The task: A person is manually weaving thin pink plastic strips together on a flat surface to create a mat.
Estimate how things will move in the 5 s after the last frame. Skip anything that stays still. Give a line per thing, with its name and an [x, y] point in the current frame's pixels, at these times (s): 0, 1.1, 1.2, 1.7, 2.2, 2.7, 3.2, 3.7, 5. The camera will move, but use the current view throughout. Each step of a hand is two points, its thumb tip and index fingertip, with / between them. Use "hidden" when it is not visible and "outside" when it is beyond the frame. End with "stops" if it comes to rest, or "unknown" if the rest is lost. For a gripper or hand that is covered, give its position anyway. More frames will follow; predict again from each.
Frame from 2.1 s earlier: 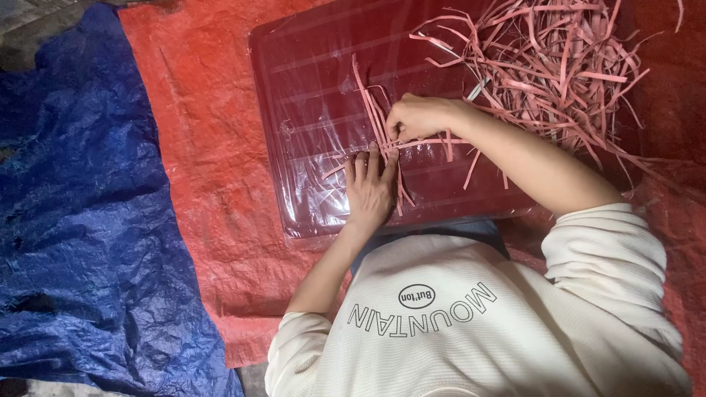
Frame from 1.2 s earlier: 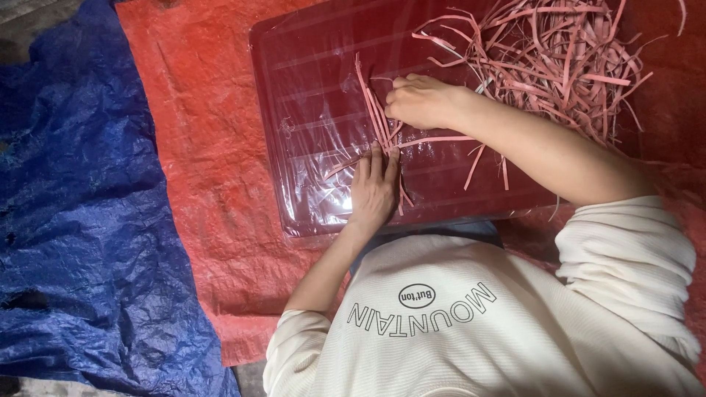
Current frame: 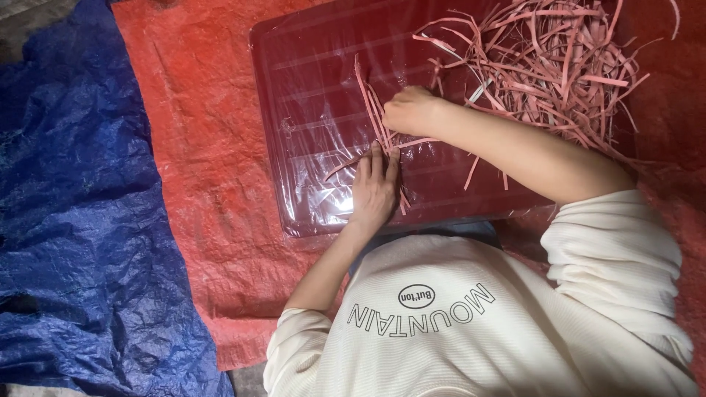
left hand: [389, 176]/[394, 151] [388, 175]/[396, 154] [388, 174]/[397, 153] [394, 170]/[387, 152] [396, 170]/[389, 153] [381, 160]/[384, 151] [384, 159]/[388, 152] [400, 166]/[390, 151] [398, 168]/[388, 154]
right hand: [400, 115]/[405, 126] [397, 144]/[401, 139] [399, 150]/[404, 144] [402, 149]/[401, 151] [399, 151]/[398, 150] [399, 149]/[399, 149] [399, 149]/[400, 149] [398, 149]/[399, 148] [396, 156]/[399, 151]

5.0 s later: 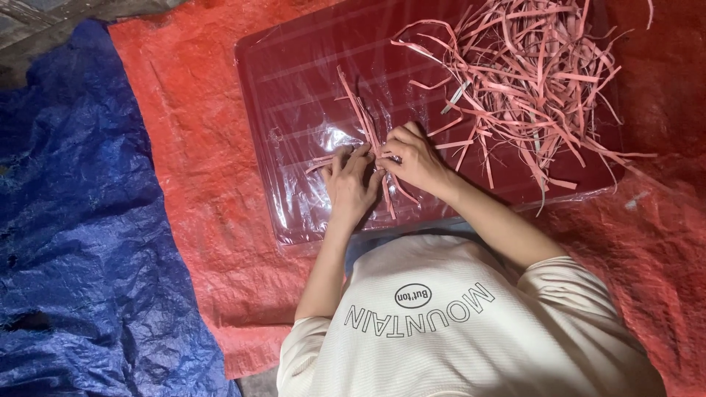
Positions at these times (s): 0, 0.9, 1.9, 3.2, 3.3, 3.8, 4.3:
pile of loose pink strips: [528, 75] [528, 75] [528, 75] [528, 75] [528, 75] [531, 66] [537, 41]
left hand: [382, 171]/[372, 157] [378, 174]/[372, 160] [380, 173]/[376, 158] [391, 173]/[384, 153] stops
right hand: [381, 159]/[383, 154] [382, 158]/[384, 153] [388, 163]/[386, 153] [387, 160]/[382, 149] [388, 158]/[382, 147] [477, 156]/[480, 110] [492, 136]/[502, 90]

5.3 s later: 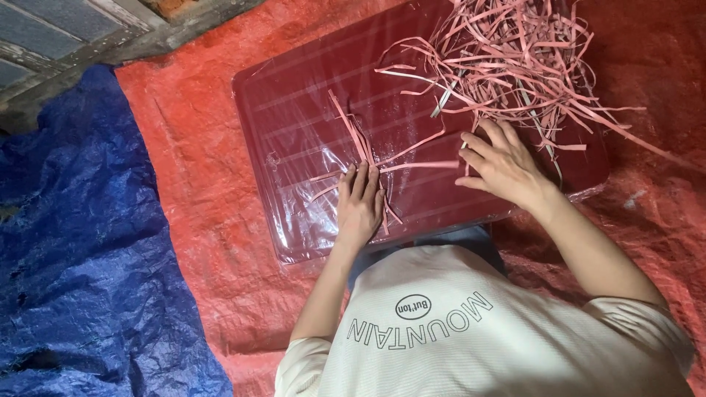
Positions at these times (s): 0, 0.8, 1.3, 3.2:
single pink plastic strip: hidden hidden outside [442, 16]
right hand: [460, 181]/[463, 152] [477, 103]/[472, 92] [477, 24]/[469, 28] [442, 3]/outside

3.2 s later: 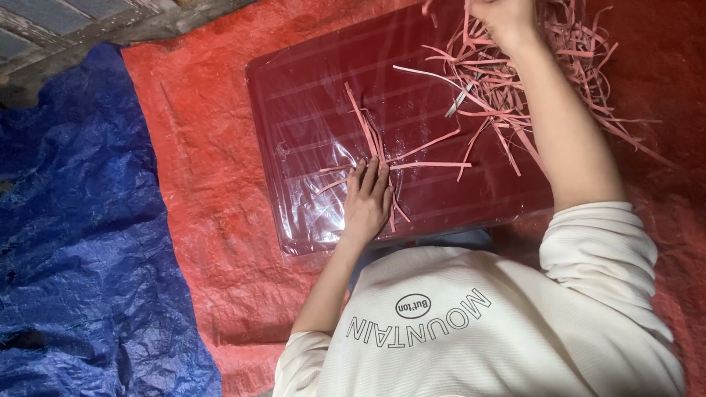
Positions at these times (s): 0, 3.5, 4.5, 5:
single pink plastic strip: [466, 15] [547, 33] [380, 147] [380, 154]
right hand: [466, 2]/outside [479, 20]/[476, 21] [384, 148]/[382, 152] [386, 160]/[382, 158]

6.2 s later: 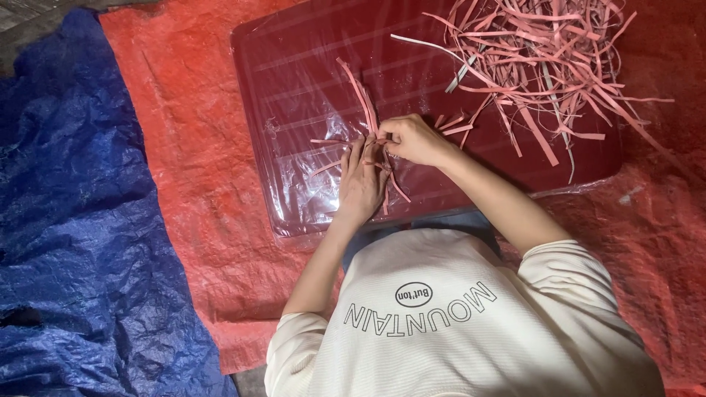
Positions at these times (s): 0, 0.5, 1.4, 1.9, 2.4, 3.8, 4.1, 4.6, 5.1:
right hand: [388, 146]/[382, 142] [387, 127]/[380, 127] [364, 119]/[362, 120] [366, 109]/[363, 110] [373, 104]/[370, 106] [370, 89]/[365, 93] [370, 82]/[362, 85] [368, 81]/[361, 81] [372, 88]/[366, 94]

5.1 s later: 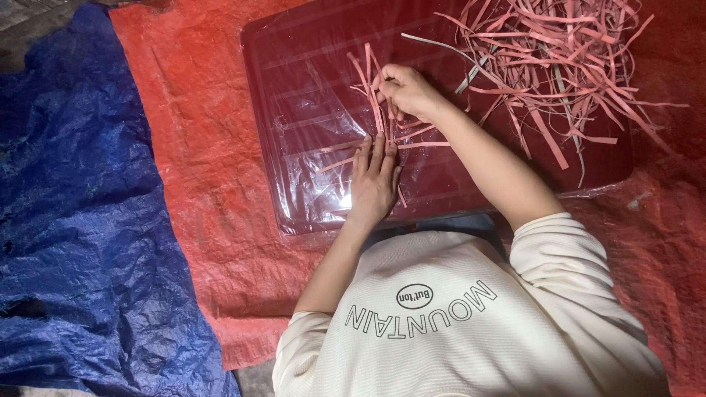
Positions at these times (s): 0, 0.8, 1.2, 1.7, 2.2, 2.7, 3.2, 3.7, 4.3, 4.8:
single pink plastic strip: [395, 137] [395, 136] [395, 135] [396, 132] [395, 130] [395, 130] [395, 134] [395, 135] [395, 136] [378, 140]
right hand: [382, 86]/[376, 91] [381, 97]/[376, 102] [379, 99]/[370, 98] [378, 111]/[371, 103] [380, 123]/[373, 118] [385, 119]/[380, 120] [375, 130]/[379, 130] [372, 116]/[373, 122] [392, 109]/[384, 104] [380, 132]/[367, 128]

